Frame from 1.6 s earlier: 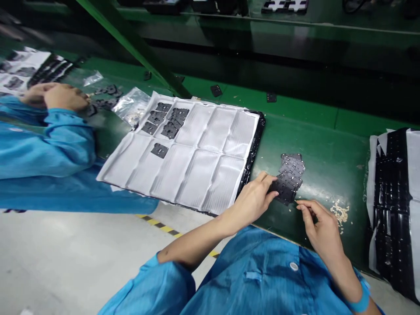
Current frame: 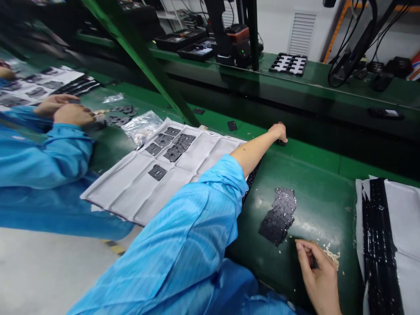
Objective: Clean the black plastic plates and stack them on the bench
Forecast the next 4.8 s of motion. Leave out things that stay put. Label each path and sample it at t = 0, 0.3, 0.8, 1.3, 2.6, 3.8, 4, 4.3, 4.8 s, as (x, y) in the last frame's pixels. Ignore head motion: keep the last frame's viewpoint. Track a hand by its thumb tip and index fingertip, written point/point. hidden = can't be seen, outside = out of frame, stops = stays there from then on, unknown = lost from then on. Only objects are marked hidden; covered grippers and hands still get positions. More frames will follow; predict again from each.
black plastic plate: (280, 142) (311, 158) (357, 313) (351, 288) outside (370, 278) (367, 278) (368, 282) (369, 278)
left hand: (287, 143)/(282, 129) (309, 164)/(310, 162) (308, 270)/(330, 277) (333, 264)/(317, 250) (343, 251)/(339, 250) (346, 250)/(350, 263) (341, 247)/(344, 261) (339, 249)/(344, 262) (345, 265)/(348, 261)
right hand: (299, 245)/(294, 247) (315, 246)/(308, 241) (334, 268)/(329, 252) (331, 275)/(325, 273) (357, 270)/(348, 273) (348, 268)/(343, 265) (346, 269)/(341, 266) (348, 271)/(341, 266) (355, 270)/(345, 264)

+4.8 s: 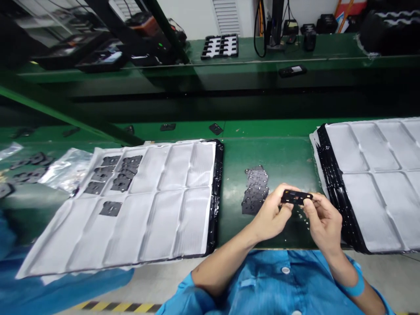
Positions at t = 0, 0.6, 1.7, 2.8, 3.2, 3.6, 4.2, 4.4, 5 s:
black plastic plate: (297, 198) (299, 197) (305, 197) (303, 200) (302, 203) (300, 204) (300, 201) (301, 204) (293, 209)
left hand: (295, 200)/(299, 196) (294, 197)/(298, 203) (301, 198)/(306, 206) (297, 195)/(296, 209) (295, 198)/(293, 212) stops
right hand: (306, 200)/(301, 201) (309, 197)/(305, 201) (314, 192)/(309, 200) (312, 198)/(307, 195) (312, 197)/(306, 199) (310, 198)/(306, 201) (312, 197)/(305, 200) (314, 202)/(305, 202) (304, 205)/(297, 204)

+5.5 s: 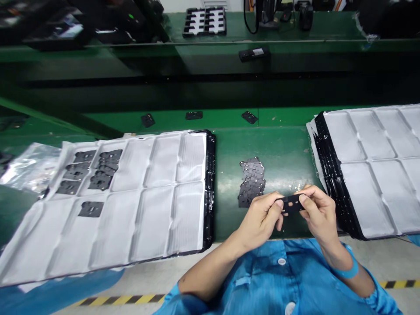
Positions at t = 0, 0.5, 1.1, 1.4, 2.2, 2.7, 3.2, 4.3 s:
black plastic plate: (291, 204) (292, 207) (282, 205) (264, 212) (269, 202) (260, 202) (248, 194) hidden
bunch of black plastic plates: (251, 182) (251, 182) (251, 182) (251, 182) (251, 182) (251, 182) (250, 183) (254, 197)
left hand: (283, 199)/(284, 216) (287, 202)/(282, 217) (279, 204)/(272, 216) (259, 216)/(255, 223) (246, 205)/(256, 199) (253, 208)/(253, 199) (243, 207)/(241, 188) (256, 215)/(248, 196)
right hand: (300, 194)/(297, 202) (300, 199)/(294, 201) (291, 195)/(289, 198) (271, 208)/(271, 211) (279, 206)/(276, 207) (264, 206)/(267, 207) (253, 202)/(252, 186) (261, 204)/(262, 199)

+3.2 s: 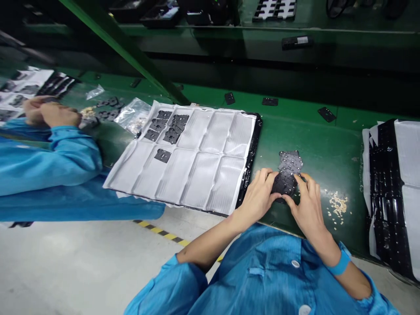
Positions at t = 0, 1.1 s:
bunch of black plastic plates: (287, 173) (294, 188)
left hand: (277, 193)/(281, 175) (298, 203)/(291, 184)
right hand: (289, 192)/(292, 177) (302, 196)/(304, 191)

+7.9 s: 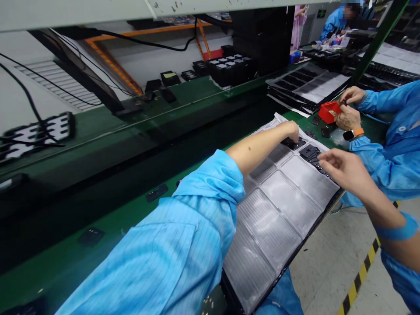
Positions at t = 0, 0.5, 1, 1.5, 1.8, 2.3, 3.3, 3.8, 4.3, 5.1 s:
black plastic plate: hidden hidden hidden hidden hidden hidden (296, 129) (323, 158) (329, 165) (302, 146)
left hand: (295, 145)/(296, 140) (290, 147)/(288, 135) (291, 145)/(289, 134) (290, 145)/(287, 133) (293, 148)/(289, 136) (291, 148)/(289, 136) unknown
right hand: (319, 162)/(317, 161) (302, 144)/(298, 146) (301, 147)/(299, 150) (306, 143)/(303, 145) (300, 145)/(299, 146) (296, 149)/(298, 142) (288, 131)/(299, 138) (316, 162)/(323, 172) (326, 169)/(327, 172) (297, 141)/(297, 138)

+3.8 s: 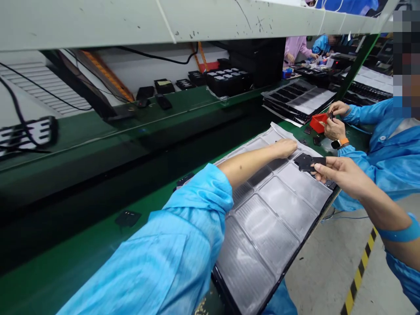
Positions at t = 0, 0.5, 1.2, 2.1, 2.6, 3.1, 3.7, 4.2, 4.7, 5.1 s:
bunch of black plastic plates: hidden (287, 149) (290, 150) (284, 144) (280, 140) (278, 142) (279, 143) (279, 144) (276, 137) (208, 108)
black plastic plate: (316, 164) (322, 170) (296, 153) (301, 153) hidden hidden hidden hidden hidden hidden
left hand: (289, 154)/(292, 156) (282, 145)/(287, 146) (287, 153)/(284, 146) (292, 148)/(289, 145) (279, 151)/(278, 144) (276, 153)/(276, 145) (277, 153)/(277, 145) (276, 154)/(276, 147) (277, 148)/(275, 142) (216, 130)/(212, 122)
right hand: (311, 166)/(316, 176) (319, 173)/(320, 176) (291, 149)/(291, 146) (301, 149)/(302, 148) (288, 150)/(288, 149) (283, 155)/(282, 152) (292, 149)/(290, 150) (285, 152)/(283, 148) (290, 139)/(293, 138) (228, 211)/(216, 226)

